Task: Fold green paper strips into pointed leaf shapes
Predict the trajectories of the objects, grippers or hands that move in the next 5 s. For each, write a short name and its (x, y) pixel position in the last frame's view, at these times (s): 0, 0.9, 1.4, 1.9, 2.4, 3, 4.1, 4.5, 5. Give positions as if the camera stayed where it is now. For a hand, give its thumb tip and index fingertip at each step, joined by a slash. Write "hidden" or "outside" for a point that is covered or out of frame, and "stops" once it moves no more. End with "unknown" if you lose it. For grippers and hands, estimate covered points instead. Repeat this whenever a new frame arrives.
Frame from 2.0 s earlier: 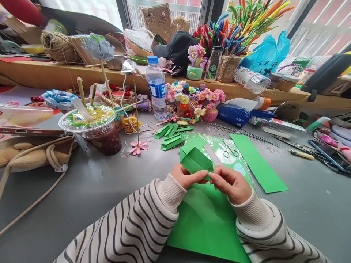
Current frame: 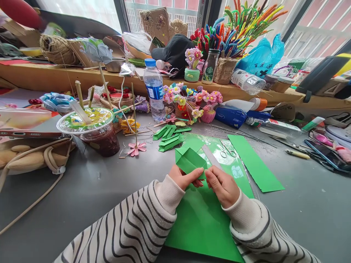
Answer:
partly folded green paper leaf: (191, 162) (189, 161) (189, 161) (204, 166) (206, 171) (204, 176) (206, 178) (204, 179) (204, 176)
left hand: (205, 170)/(202, 176) (204, 167)/(201, 177) (203, 167)/(199, 175) (194, 158)/(195, 159) (200, 165)/(197, 164) (199, 161)/(203, 171) (203, 170)/(202, 173) (202, 164)/(196, 176) (202, 166)/(201, 170)
right hand: (208, 172)/(210, 186) (206, 172)/(207, 181) (206, 172)/(206, 180) (221, 171)/(228, 180) (217, 169)/(215, 166) (213, 173)/(207, 166) (212, 172)/(207, 166) (213, 174)/(206, 168) (213, 171)/(207, 166)

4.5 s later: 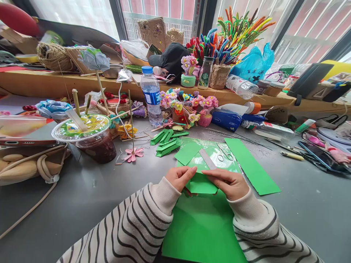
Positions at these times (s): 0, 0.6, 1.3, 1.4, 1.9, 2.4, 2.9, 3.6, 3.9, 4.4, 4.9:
left hand: (199, 168)/(194, 181) (199, 170)/(198, 175) (199, 175)/(200, 173) (200, 175)/(201, 173) (199, 173)/(199, 177) (198, 174)/(198, 176) (199, 172)/(201, 174) (200, 176)/(201, 176) (201, 177)/(198, 179) (201, 176)/(197, 180) (199, 175)/(196, 178)

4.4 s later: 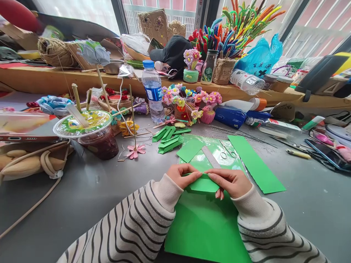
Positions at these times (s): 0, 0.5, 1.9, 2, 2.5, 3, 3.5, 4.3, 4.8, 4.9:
partly folded green paper leaf: (203, 183) (203, 181) (206, 177) (205, 177) (205, 181) (205, 177) stops
left hand: (203, 173)/(199, 177) (201, 172)/(198, 175) (199, 167)/(198, 169) (198, 166)/(197, 170) (203, 172)/(200, 175) (201, 170)/(199, 171) (202, 174)/(202, 172) (200, 173)/(202, 171) (199, 170)/(198, 168) (200, 171)/(199, 170)
right hand: (209, 175)/(204, 175) (210, 173)/(208, 174) (213, 172)/(213, 173) (214, 171)/(213, 173) (211, 174)/(210, 177) (215, 171)/(211, 172) (213, 175)/(207, 174) (216, 176)/(210, 176) (220, 172)/(216, 172) (219, 172)/(215, 173)

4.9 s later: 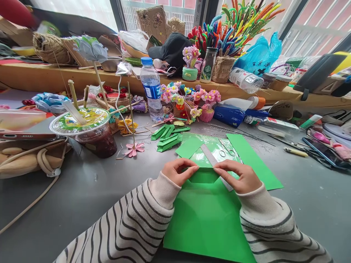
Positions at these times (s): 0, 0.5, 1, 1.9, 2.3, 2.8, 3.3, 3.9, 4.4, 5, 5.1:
partly folded green paper leaf: (204, 175) (204, 178) (202, 176) (203, 176) (203, 175) (205, 178) (207, 172) (202, 165) (203, 164) (197, 168) (197, 168)
left hand: (199, 169)/(198, 168) (200, 170)/(198, 171) (199, 166)/(196, 169) (197, 166)/(195, 168) (196, 166)/(193, 169) (203, 174)/(200, 176) (206, 170)/(205, 174) (203, 166)/(199, 171) (204, 170)/(199, 169) (202, 168)/(197, 165) (203, 169)/(198, 165)
right hand: (218, 170)/(214, 171) (212, 172)/(210, 175) (210, 170)/(208, 172) (211, 169)/(209, 171) (213, 167)/(211, 170) (213, 167)/(211, 169) (215, 165)/(215, 170) (208, 173)/(209, 171) (211, 169)/(214, 176) (203, 183)/(205, 161) (203, 182)/(204, 162)

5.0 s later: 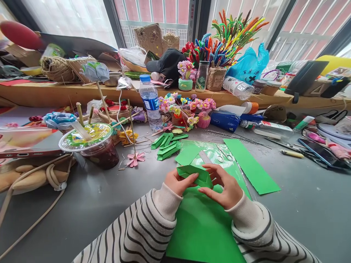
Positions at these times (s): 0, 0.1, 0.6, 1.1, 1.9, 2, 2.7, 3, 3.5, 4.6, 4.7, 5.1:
partly folded green paper leaf: (196, 175) (196, 175) (197, 177) (198, 176) (198, 175) (199, 175) (198, 174) (198, 173) (201, 184) (200, 187) stops
left hand: (201, 175)/(196, 171) (201, 176)/(197, 172) (203, 176)/(192, 166) (203, 177)/(193, 167) (204, 182)/(194, 167) (203, 182)/(194, 167) (202, 179)/(193, 168) (203, 178)/(193, 167) (206, 186)/(198, 173) (204, 181)/(194, 168) stops
right hand: (202, 190)/(203, 168) (203, 189)/(202, 169) (202, 186)/(201, 169) (204, 185)/(202, 169) (205, 184)/(202, 167) (205, 184)/(202, 167) (203, 184)/(203, 167) (206, 179)/(208, 166) (210, 175)/(210, 167) (205, 179)/(207, 180) stops

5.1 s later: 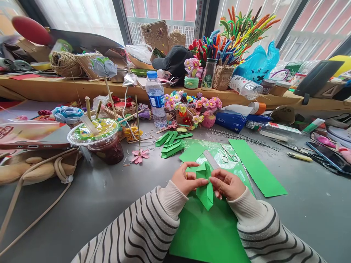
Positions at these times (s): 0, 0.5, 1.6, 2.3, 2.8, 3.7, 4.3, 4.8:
partly folded green paper leaf: (205, 186) (204, 185) (205, 189) (205, 189) (204, 189) (204, 190) (202, 186) (200, 178)
left hand: (209, 180)/(199, 167) (209, 180)/(199, 167) (212, 183)/(201, 168) (211, 183)/(201, 168) (212, 184)/(201, 167) (212, 185)/(201, 169) (210, 181)/(200, 166) (203, 170)/(191, 163)
right hand: (209, 178)/(212, 179) (209, 177)/(212, 179) (211, 174)/(213, 184) (210, 174)/(208, 177) (209, 174)/(207, 178) (208, 174)/(208, 181) (211, 173)/(208, 178) (208, 182)/(208, 170)

